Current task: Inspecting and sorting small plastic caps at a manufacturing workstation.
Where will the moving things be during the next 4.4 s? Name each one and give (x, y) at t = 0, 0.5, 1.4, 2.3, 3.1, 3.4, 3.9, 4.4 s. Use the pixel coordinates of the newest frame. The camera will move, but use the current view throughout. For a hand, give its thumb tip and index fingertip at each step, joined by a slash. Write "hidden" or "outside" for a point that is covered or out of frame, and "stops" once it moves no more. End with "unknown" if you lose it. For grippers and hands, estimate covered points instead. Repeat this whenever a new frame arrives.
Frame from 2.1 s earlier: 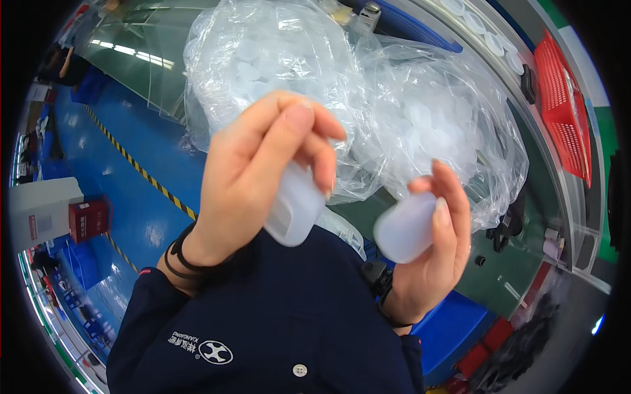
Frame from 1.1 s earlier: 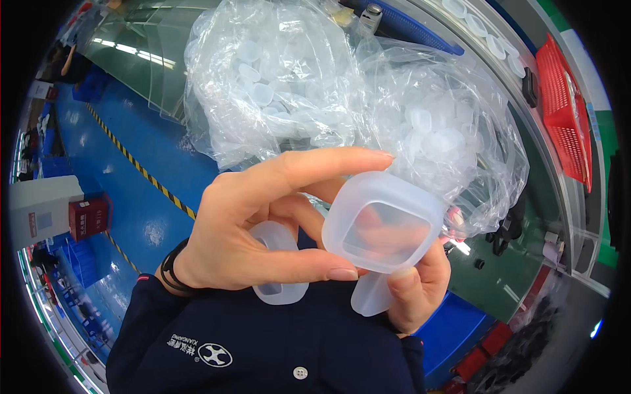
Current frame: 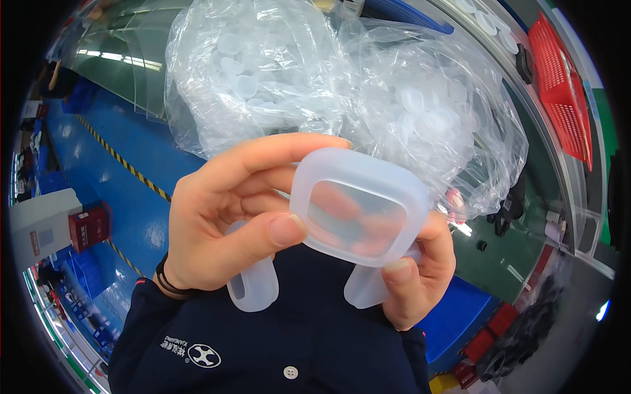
translucent square plastic cap: (370, 286) (383, 283) hidden (356, 270) (348, 226) (372, 274) (364, 246) (377, 271)
translucent square plastic cap: (360, 207) (382, 229) (381, 249) (349, 234) (367, 244) (352, 209) (331, 190) (358, 220)
translucent square plastic cap: (251, 271) (251, 242) (191, 205) (248, 266) (216, 255) (228, 280) (256, 260) (227, 254)
left hand: (311, 236)/(315, 140) (277, 177)/(305, 162) (195, 140)/(201, 158) (334, 243)/(321, 237) (258, 199)/(280, 145) (302, 235)/(309, 127) (293, 216)/(315, 202) (274, 230)/(283, 163)
right hand: (377, 270)/(385, 218) (384, 275)/(404, 181) (410, 257)/(370, 186) (369, 258)/(368, 193) (385, 267)/(383, 191) (431, 224)/(389, 153) (379, 225)/(381, 146) (361, 266)/(409, 178)

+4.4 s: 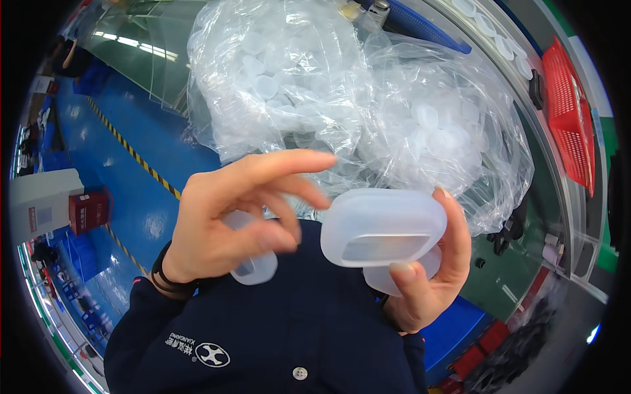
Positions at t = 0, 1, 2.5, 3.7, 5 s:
translucent square plastic cap: (396, 276) (459, 189) hidden hidden hidden
translucent square plastic cap: (383, 228) (442, 162) hidden hidden hidden
translucent square plastic cap: (250, 252) (274, 228) (410, 235) (400, 238) (393, 215)
left hand: (299, 232)/(313, 168) (310, 173)/(326, 157) (360, 290)/(387, 175) (341, 254)/(392, 162) (313, 226)/(323, 146)
right hand: (381, 271)/(432, 193) (457, 165)/(466, 152) (447, 269)/(434, 203) (374, 278)/(417, 239) (363, 270)/(399, 235)

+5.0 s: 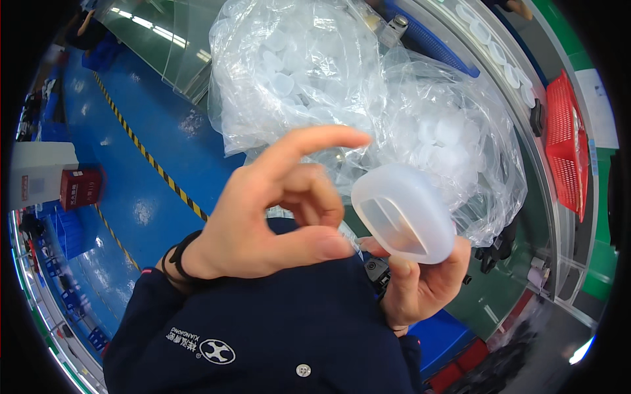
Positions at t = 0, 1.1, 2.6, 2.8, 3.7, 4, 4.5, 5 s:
translucent square plastic cap: (403, 214) (394, 198) (397, 194) (391, 185) (405, 204) (424, 220) (423, 222) (408, 212)
left hand: (334, 216)/(349, 143) (323, 214)/(321, 214) (253, 180)/(266, 149) (345, 184)/(347, 104) (392, 220)/(413, 146) (396, 206)/(432, 167) (332, 172)/(361, 156) (373, 228)/(398, 183)
right hand: (371, 264)/(408, 232) (374, 247)/(400, 213) (397, 244)/(393, 209) (384, 236)/(384, 195) (376, 249)/(433, 169) (374, 262)/(444, 181) (394, 271)/(459, 186) (416, 263)/(460, 175)

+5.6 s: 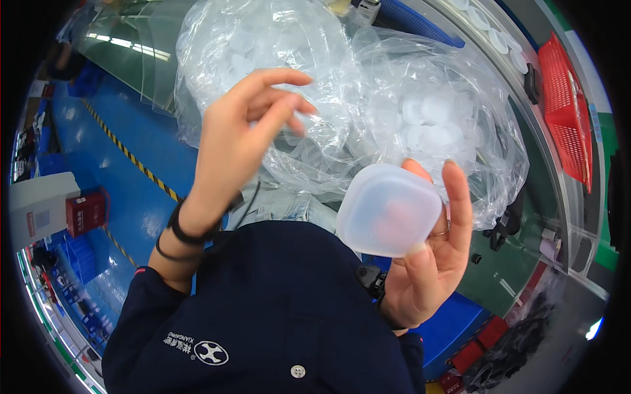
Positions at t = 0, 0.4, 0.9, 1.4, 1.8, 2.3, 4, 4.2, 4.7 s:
translucent square plastic cap: (388, 211) (397, 205) (402, 189) (406, 176) hidden hidden hidden hidden hidden
translucent square plastic cap: hidden hidden hidden hidden hidden (261, 80) (348, 153) (365, 156) (325, 148)
translucent square plastic cap: hidden hidden hidden hidden hidden hidden hidden (251, 140) (224, 187)
left hand: (279, 107)/(294, 86) (290, 93)/(289, 79) (325, 113)/(330, 86) (319, 106)/(320, 86) (265, 68)/(260, 54) (254, 70)/(267, 65) (277, 153)/(287, 116) (236, 125)/(255, 106) (251, 194)/(255, 128)
right hand: (397, 256)/(449, 166) (427, 214)/(426, 169) unknown

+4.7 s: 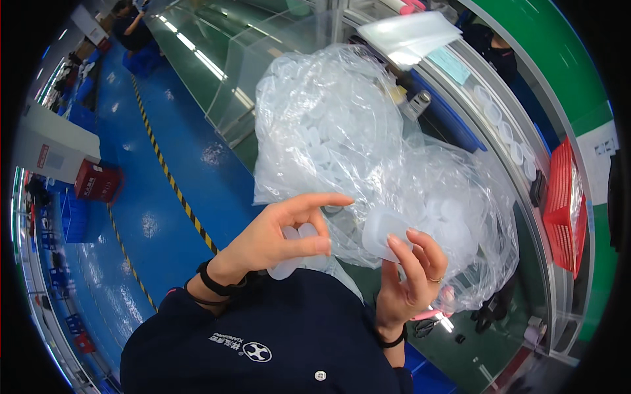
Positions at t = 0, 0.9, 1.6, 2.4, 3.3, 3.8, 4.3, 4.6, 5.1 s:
translucent square plastic cap: (387, 234) (406, 272) (411, 280) (410, 286) (396, 314) (392, 321) (384, 312) (394, 329) (392, 329)
translucent square plastic cap: (309, 238) (349, 268) (356, 272) (361, 264) (397, 277) (402, 280) (396, 271) (413, 289) (415, 289)
translucent square plastic cap: (285, 256) (325, 269) (333, 278) (342, 283) (344, 281) (339, 288) (341, 290) (234, 213) (200, 214)
left hand: (333, 251)/(342, 203) (362, 314)/(386, 229) (373, 318)/(389, 253) (373, 276)/(383, 239) (370, 328)/(394, 223) (371, 321)/(393, 239) (372, 268)/(393, 228) (252, 167)/(257, 163) (209, 193)/(207, 177)
right hand: (386, 255)/(391, 240) (399, 310)/(442, 252) (399, 317)/(448, 264) (411, 324)/(453, 255) (397, 301)/(427, 250) (395, 311)/(429, 259) (379, 300)/(418, 258) (405, 322)/(441, 265) (409, 327)/(445, 265)

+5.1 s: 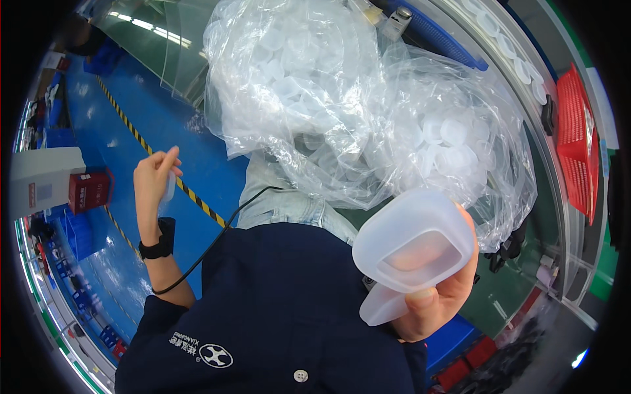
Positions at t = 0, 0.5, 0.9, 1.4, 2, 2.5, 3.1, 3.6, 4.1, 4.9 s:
translucent square plastic cap: (385, 304) (373, 293) (387, 305) (384, 306) (387, 308) (388, 308) (392, 314) (378, 290) (408, 291) hidden
translucent square plastic cap: (414, 241) (400, 234) (422, 249) (399, 251) (397, 241) (389, 244) (402, 254) (380, 228) (371, 242) hidden
translucent square plastic cap: (169, 187) (302, 243) (258, 232) (281, 268) (286, 276) (304, 283) (294, 279) (310, 257) (292, 244) (292, 206)
left hand: (172, 162)/(167, 146) (386, 241)/(398, 163) (300, 201)/(324, 149) (349, 313)/(367, 172) (364, 274)/(353, 165) (334, 266)/(374, 253) (354, 324)/(354, 171) (374, 278)/(374, 163) (346, 236)/(359, 181) (320, 150)/(341, 131)
right hand: (409, 301)/(456, 201) (377, 297)/(439, 212) (406, 305)/(453, 214) (413, 301)/(458, 212) (386, 305)/(448, 220) (395, 295)/(440, 195) (394, 304)/(454, 216) (371, 278)/(422, 208) (375, 289)/(455, 224) (470, 155)/(491, 146)

